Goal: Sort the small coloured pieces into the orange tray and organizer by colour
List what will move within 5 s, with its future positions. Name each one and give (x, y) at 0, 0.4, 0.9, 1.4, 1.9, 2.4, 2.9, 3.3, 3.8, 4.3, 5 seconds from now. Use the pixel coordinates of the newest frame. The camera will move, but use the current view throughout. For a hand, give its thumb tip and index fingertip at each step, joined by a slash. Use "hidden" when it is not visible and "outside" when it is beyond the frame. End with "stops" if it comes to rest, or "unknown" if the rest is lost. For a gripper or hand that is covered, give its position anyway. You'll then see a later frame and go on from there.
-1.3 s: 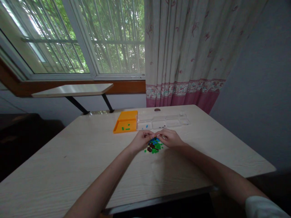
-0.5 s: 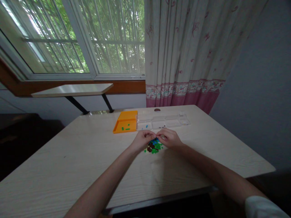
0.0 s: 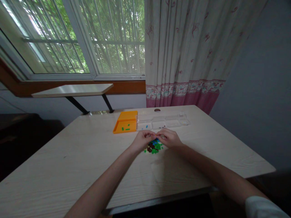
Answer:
small pale yellow piece: (156, 135) (156, 135) (169, 123) (172, 121) (184, 119) (189, 120) (190, 122) hidden hidden hidden hidden
left hand: (157, 137)/(156, 137) (158, 137)/(156, 137) (142, 131)/(142, 131) (146, 139)/(147, 139) (146, 138)/(147, 139) (146, 138)/(147, 139) (146, 138)/(147, 139) (146, 137)/(147, 138) (146, 138)/(151, 137) (148, 138)/(150, 138) (156, 135)/(154, 134)
right hand: (158, 137)/(157, 136) (158, 137)/(157, 136) (170, 124)/(169, 124) (173, 122)/(172, 123) (185, 120)/(184, 119) (190, 121)/(190, 120) (190, 122)/(191, 122) (186, 119)/(185, 120) (160, 142)/(155, 138) (161, 142)/(155, 139) (158, 139)/(155, 136)

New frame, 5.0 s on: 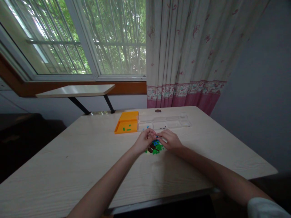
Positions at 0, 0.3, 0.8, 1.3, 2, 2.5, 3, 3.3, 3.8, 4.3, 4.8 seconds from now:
small blue piece: (156, 136) (157, 136) (158, 134) (158, 135) (149, 127) (148, 125) (143, 130) stops
left hand: (157, 136)/(155, 135) (158, 137)/(156, 135) (157, 137)/(157, 135) (157, 136)/(157, 137) (147, 130)/(147, 129) (146, 129)/(146, 128) (141, 128)/(140, 127) (146, 131)/(147, 131) (152, 137)/(154, 137) (152, 137)/(154, 137) (158, 142)/(158, 140)
right hand: (159, 139)/(156, 136) (159, 140)/(158, 139) (161, 137)/(159, 136) (161, 138)/(159, 136) (163, 141)/(163, 141) (164, 141)/(162, 141) (166, 142)/(162, 142) (165, 143)/(161, 143) (165, 144)/(162, 144) (164, 144)/(161, 145) (161, 140)/(160, 139)

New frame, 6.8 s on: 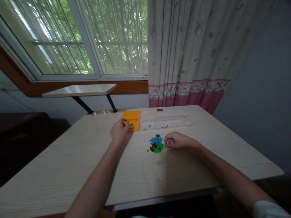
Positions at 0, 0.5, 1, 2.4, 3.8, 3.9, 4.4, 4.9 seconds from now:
long brown piece: hidden hidden hidden (158, 144) (169, 124) (168, 124) (168, 124) (164, 125)
left hand: (129, 122)/(127, 121) (132, 124)/(130, 124) (151, 149)/(148, 146) (151, 142)/(154, 142) (150, 146)/(148, 144) (149, 147)/(148, 144) stops
right hand: (168, 146)/(166, 145) (165, 140)/(163, 141) (163, 145)/(156, 142) (161, 148)/(157, 145) (173, 126)/(171, 124) (173, 127)/(171, 125) (171, 127)/(169, 124) (168, 125)/(166, 122)

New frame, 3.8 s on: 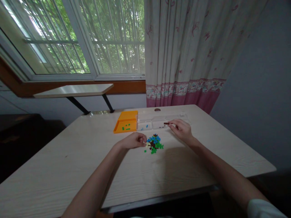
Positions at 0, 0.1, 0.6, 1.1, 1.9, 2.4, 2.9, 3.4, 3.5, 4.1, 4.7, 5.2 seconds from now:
small cream piece: hidden hidden hidden hidden hidden (155, 137) (155, 138) (156, 137) (155, 137) (169, 123) (170, 123) (172, 120)
left hand: (147, 146)/(145, 144) (147, 148)/(146, 144) (147, 148)/(146, 145) (147, 149)/(146, 147) (148, 143)/(147, 144) (155, 139)/(154, 140) (155, 139)/(155, 139) (154, 139)/(155, 139) (154, 139)/(155, 139) (148, 154)/(143, 151) (145, 149)/(144, 149) (142, 145)/(144, 148)
right hand: (171, 126)/(169, 124) (170, 127)/(168, 124) (169, 127)/(166, 124) (165, 125)/(164, 122) (161, 137)/(157, 135) (156, 140)/(155, 138) (157, 139)/(156, 138) (157, 139)/(157, 137) (157, 139)/(157, 137) (170, 125)/(169, 124) (172, 125)/(171, 124) (174, 122)/(173, 121)

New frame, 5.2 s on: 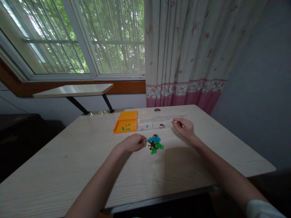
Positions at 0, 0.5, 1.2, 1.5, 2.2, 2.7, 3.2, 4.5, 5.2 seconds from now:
small green square piece: hidden hidden (156, 135) (157, 135) (156, 137) (147, 126) (147, 127) hidden (129, 128)
left hand: (142, 145)/(144, 148) (150, 136)/(150, 139) (156, 136)/(156, 139) (156, 137)/(156, 136) (156, 139)/(157, 136) (146, 130)/(146, 127) (146, 130)/(146, 127) (131, 126)/(131, 124) (154, 141)/(155, 139)
right hand: (174, 122)/(173, 121) (177, 121)/(176, 120) (158, 139)/(156, 136) (159, 137)/(157, 135) (158, 139)/(157, 137) (161, 136)/(159, 135) (160, 142)/(153, 138) (160, 140)/(158, 139) (160, 140)/(158, 137)

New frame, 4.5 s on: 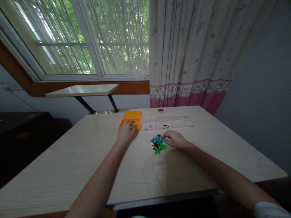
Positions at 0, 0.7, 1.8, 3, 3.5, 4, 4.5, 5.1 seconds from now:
blue rectangular piece: (163, 139) (161, 139) (155, 132) (153, 127) (150, 125) (146, 127) stops
left hand: (135, 125)/(135, 123) (158, 141)/(159, 139) (153, 133)/(153, 132) (151, 130)/(151, 128) (148, 128)/(147, 126) (143, 126)/(143, 122) (160, 140)/(160, 139) (160, 140)/(160, 139)
right hand: (164, 140)/(162, 139) (164, 140)/(162, 137) (168, 135)/(165, 135) (165, 140)/(163, 139) (166, 139)/(164, 139) (166, 137)/(165, 137) (163, 139)/(162, 137) (162, 139)/(161, 137)

